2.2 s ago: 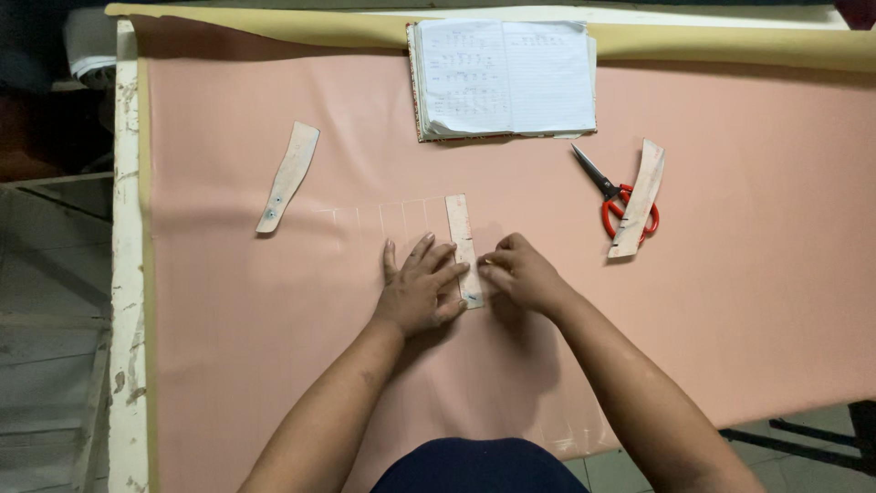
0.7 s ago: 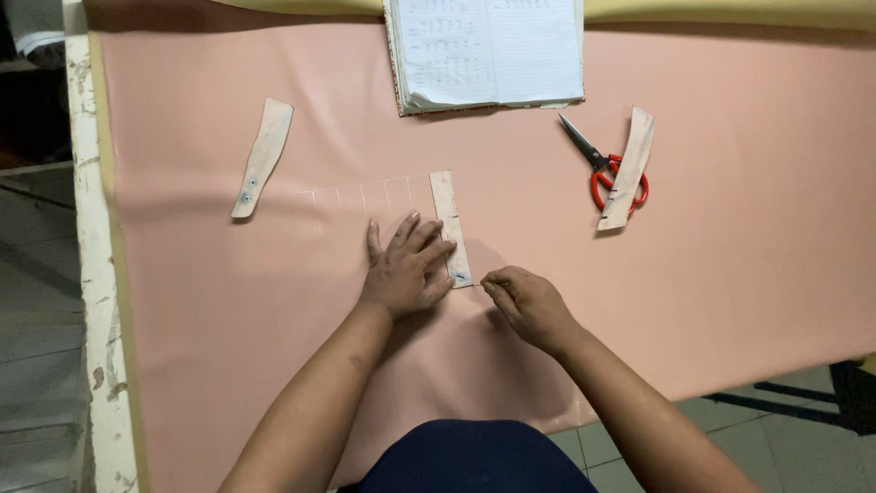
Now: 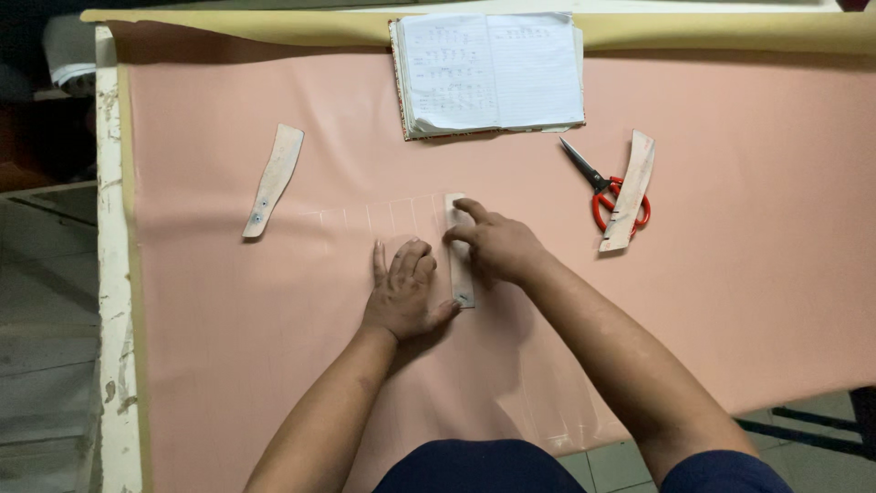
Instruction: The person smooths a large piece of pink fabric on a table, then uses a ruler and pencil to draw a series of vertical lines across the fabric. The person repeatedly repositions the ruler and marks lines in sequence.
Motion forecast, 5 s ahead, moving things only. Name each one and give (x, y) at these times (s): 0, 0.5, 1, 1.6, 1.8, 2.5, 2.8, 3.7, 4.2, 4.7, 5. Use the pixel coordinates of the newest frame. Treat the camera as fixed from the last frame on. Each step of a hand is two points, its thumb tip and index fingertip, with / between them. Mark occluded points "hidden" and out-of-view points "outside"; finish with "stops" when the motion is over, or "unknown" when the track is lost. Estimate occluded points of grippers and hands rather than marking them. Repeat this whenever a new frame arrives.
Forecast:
straight cardboard ruler strip: (460, 251) (504, 247) (478, 249) (475, 247) stops
thin marking pencil: hidden hidden hidden hidden hidden hidden (469, 188) (479, 199) (501, 299) (484, 302) (518, 277)
left hand: (454, 307)/(428, 260) (449, 299)/(438, 260) (471, 288)/(462, 235) (471, 284)/(466, 238) (471, 286)/(464, 237) (473, 294)/(477, 252) stops
right hand: (476, 260)/(449, 239) (511, 260)/(528, 256) (501, 285)/(493, 247) (497, 292)/(487, 247) (497, 293)/(487, 248) (500, 220)/(493, 220) (479, 177)/(477, 179) (485, 194)/(487, 191) (513, 301)/(512, 294) (494, 309)/(490, 301) (518, 278)/(516, 277)

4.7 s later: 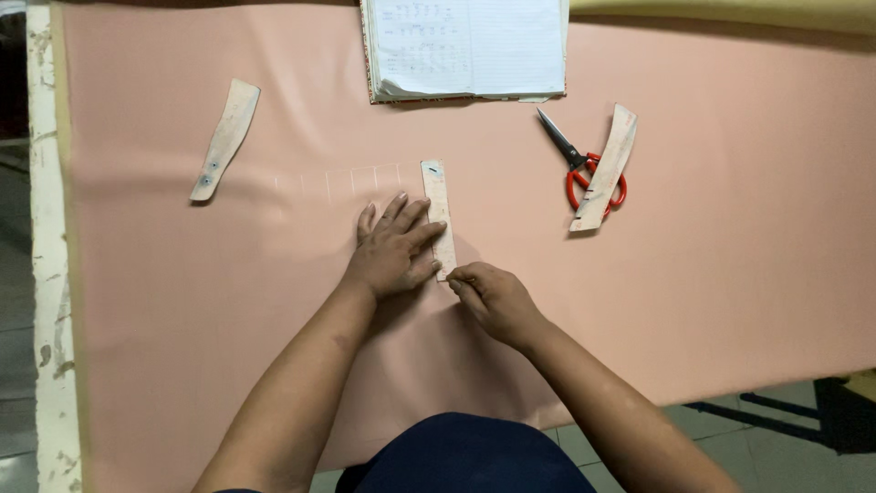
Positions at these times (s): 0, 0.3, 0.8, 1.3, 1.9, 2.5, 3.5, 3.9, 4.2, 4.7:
straight cardboard ruler strip: (439, 219) (439, 219) (460, 219) stops
thin marking pencil: (446, 279) (485, 255) (495, 249) (490, 250) (487, 244) (483, 238) (463, 155) (471, 168) (486, 270) (475, 278)
left hand: (437, 269)/(441, 226) (436, 267)/(440, 225) (458, 267)/(453, 212) (451, 248)/(456, 211) (460, 269)/(457, 211) (460, 269)/(458, 216) stops
right hand: (456, 286)/(454, 279) (485, 256)/(483, 255) (485, 268)/(483, 230) (479, 279)/(476, 233) (473, 276)/(477, 233) (484, 236)/(480, 229) (470, 147)/(471, 148) (474, 170)/(475, 166) (495, 273)/(494, 266) (489, 288)/(485, 278)

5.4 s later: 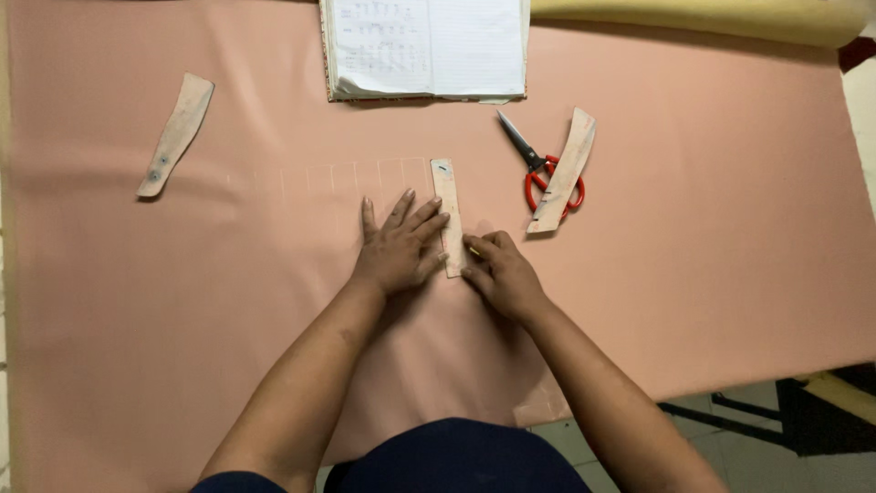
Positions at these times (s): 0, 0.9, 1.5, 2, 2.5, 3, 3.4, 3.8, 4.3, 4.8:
thin marking pencil: (474, 251) hidden hidden (458, 149) (447, 156) (463, 250) (463, 275) hidden hidden hidden
left hand: (447, 262)/(446, 217) (438, 267)/(437, 214) (441, 271)/(435, 216) (443, 273)/(445, 231) (443, 272)/(446, 230) (442, 273)/(445, 230) (439, 268)/(444, 228) (445, 270)/(442, 213) (450, 239)/(458, 215) (458, 268)/(456, 215)
right hand: (465, 278)/(466, 244) (457, 276)/(458, 240) (459, 275)/(459, 242) (456, 144)/(451, 148) (452, 145)/(456, 147) (470, 244)/(471, 241) (471, 277)/(470, 271) (486, 259)/(484, 254) (479, 272)/(481, 242) (476, 273)/(478, 243)

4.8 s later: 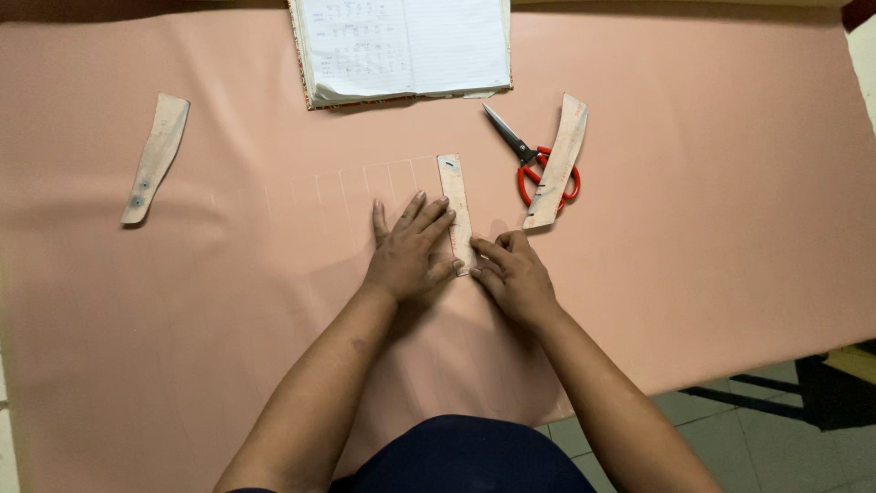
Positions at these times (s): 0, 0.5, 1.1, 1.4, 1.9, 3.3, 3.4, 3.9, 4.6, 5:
straight cardboard ruler strip: (458, 215) (458, 216) (458, 215) (458, 215) (457, 215) (457, 210) (456, 209) (463, 211) (475, 209) (474, 208)
curved notched cardboard template: (561, 160) (561, 160) (561, 160) (561, 160) (561, 160) (559, 156) (561, 151) (602, 153) stops
left hand: (455, 267)/(450, 214) (458, 269)/(451, 215) (461, 269)/(461, 228) (461, 270)/(461, 228) (461, 268)/(460, 228) (459, 260)/(460, 216) (457, 260)/(458, 217) (464, 264)/(460, 210) (460, 230)/(467, 208) (465, 239)/(467, 206)
right hand: (474, 272)/(474, 241) (477, 269)/(476, 242) (462, 135)/(457, 142) (457, 140)/(459, 144) (473, 176)/(475, 174) (531, 248)/(533, 221) (528, 231)/(530, 202) (568, 223)/(571, 187) (497, 264)/(493, 229) (494, 263)/(492, 230)

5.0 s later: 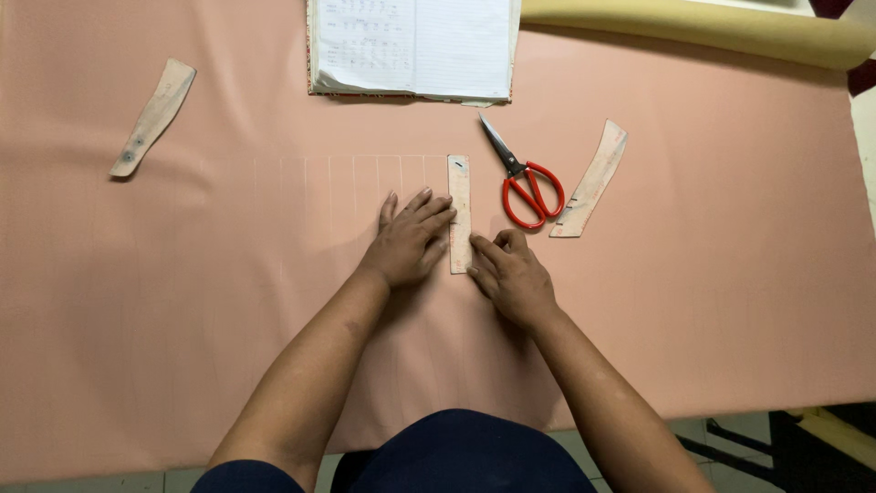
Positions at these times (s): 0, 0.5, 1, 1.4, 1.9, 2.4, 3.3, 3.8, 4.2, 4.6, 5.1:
thin marking pencil: hidden hidden hidden (459, 150) (472, 158) (479, 271) hidden hidden hidden hidden (512, 222)
red-handled scissors: (515, 167) (515, 167) (515, 167) (515, 167) (515, 167) (515, 167) (512, 172) (452, 37) stops
curved notched cardboard template: (595, 179) (595, 179) (595, 179) (595, 179) (595, 179) (595, 179) (595, 179) (595, 179) (599, 196) (576, 185) (437, 70)
left hand: (447, 243)/(454, 211) (454, 266)/(454, 212) stops
right hand: (471, 271)/(474, 238) (471, 272)/(475, 237) (491, 163)/(488, 164) (469, 141)/(465, 144) (478, 155)/(480, 157) (491, 273)/(490, 268) (521, 204)/(540, 190) (500, 87)/(523, 59) (564, 221)/(609, 212) (560, 200)/(561, 211) (496, 232)/(505, 210)

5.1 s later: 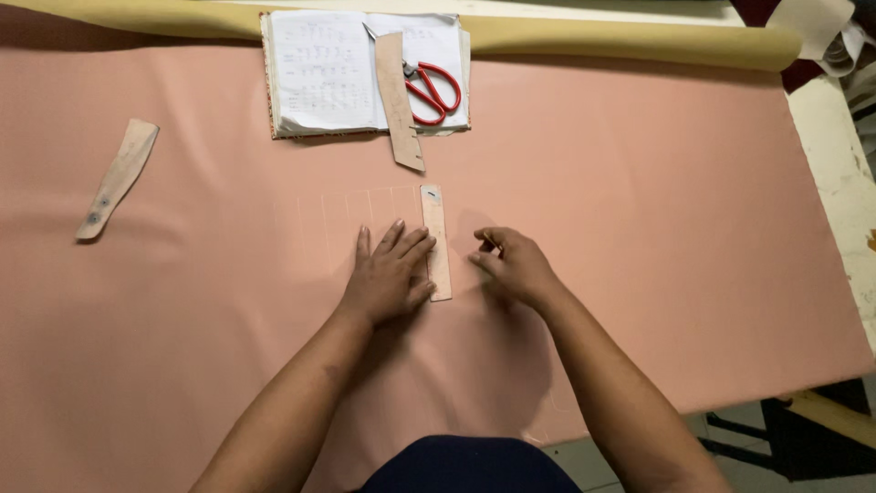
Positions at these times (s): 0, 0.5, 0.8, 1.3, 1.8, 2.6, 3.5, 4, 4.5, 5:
straight cardboard ruler strip: (437, 242) (455, 238) (456, 240) (455, 241) (454, 241) (454, 241) (453, 240) (453, 240) (475, 239) (474, 239)
thin marking pencil: (486, 242) (482, 270) hidden hidden hidden (449, 178) (477, 290) (458, 298) hidden hidden
left hand: (431, 290)/(429, 239) (438, 266)/(446, 237) (440, 266)/(449, 243) (449, 279)/(447, 239) (451, 295)/(447, 242) (451, 294)/(455, 257) (452, 294)/(453, 256) (450, 291)/(451, 255) (469, 276)/(469, 240) (469, 276)/(469, 239)
right hand: (471, 253)/(478, 231) (473, 288)/(473, 257) (473, 290)/(473, 260) (473, 292)/(471, 260) (473, 287)/(473, 261) (455, 167)/(453, 171) (487, 291)/(488, 288) (472, 304)/(472, 300) (492, 295)/(493, 266) (492, 292)/(492, 266)

